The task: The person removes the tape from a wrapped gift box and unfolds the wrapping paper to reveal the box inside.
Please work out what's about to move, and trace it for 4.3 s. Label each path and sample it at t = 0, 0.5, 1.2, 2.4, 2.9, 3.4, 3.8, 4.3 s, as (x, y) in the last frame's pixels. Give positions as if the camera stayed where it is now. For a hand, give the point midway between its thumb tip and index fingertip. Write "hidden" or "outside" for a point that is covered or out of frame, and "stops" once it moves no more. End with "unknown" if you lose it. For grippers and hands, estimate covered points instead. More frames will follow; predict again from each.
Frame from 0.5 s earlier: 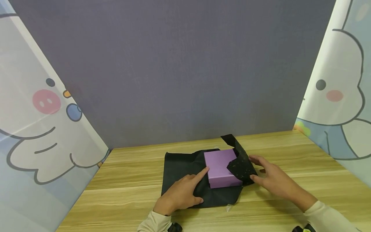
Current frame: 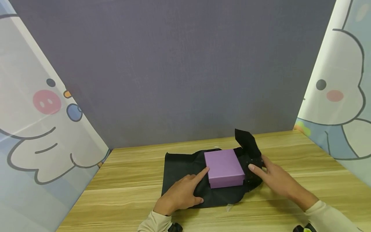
right hand: (257, 161) (268, 154) (278, 154) (274, 172) (272, 180) (269, 180) (267, 181) (263, 178)

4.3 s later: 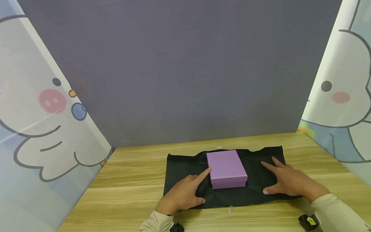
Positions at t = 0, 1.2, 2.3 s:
left hand: (209, 189) (199, 192) (191, 178)

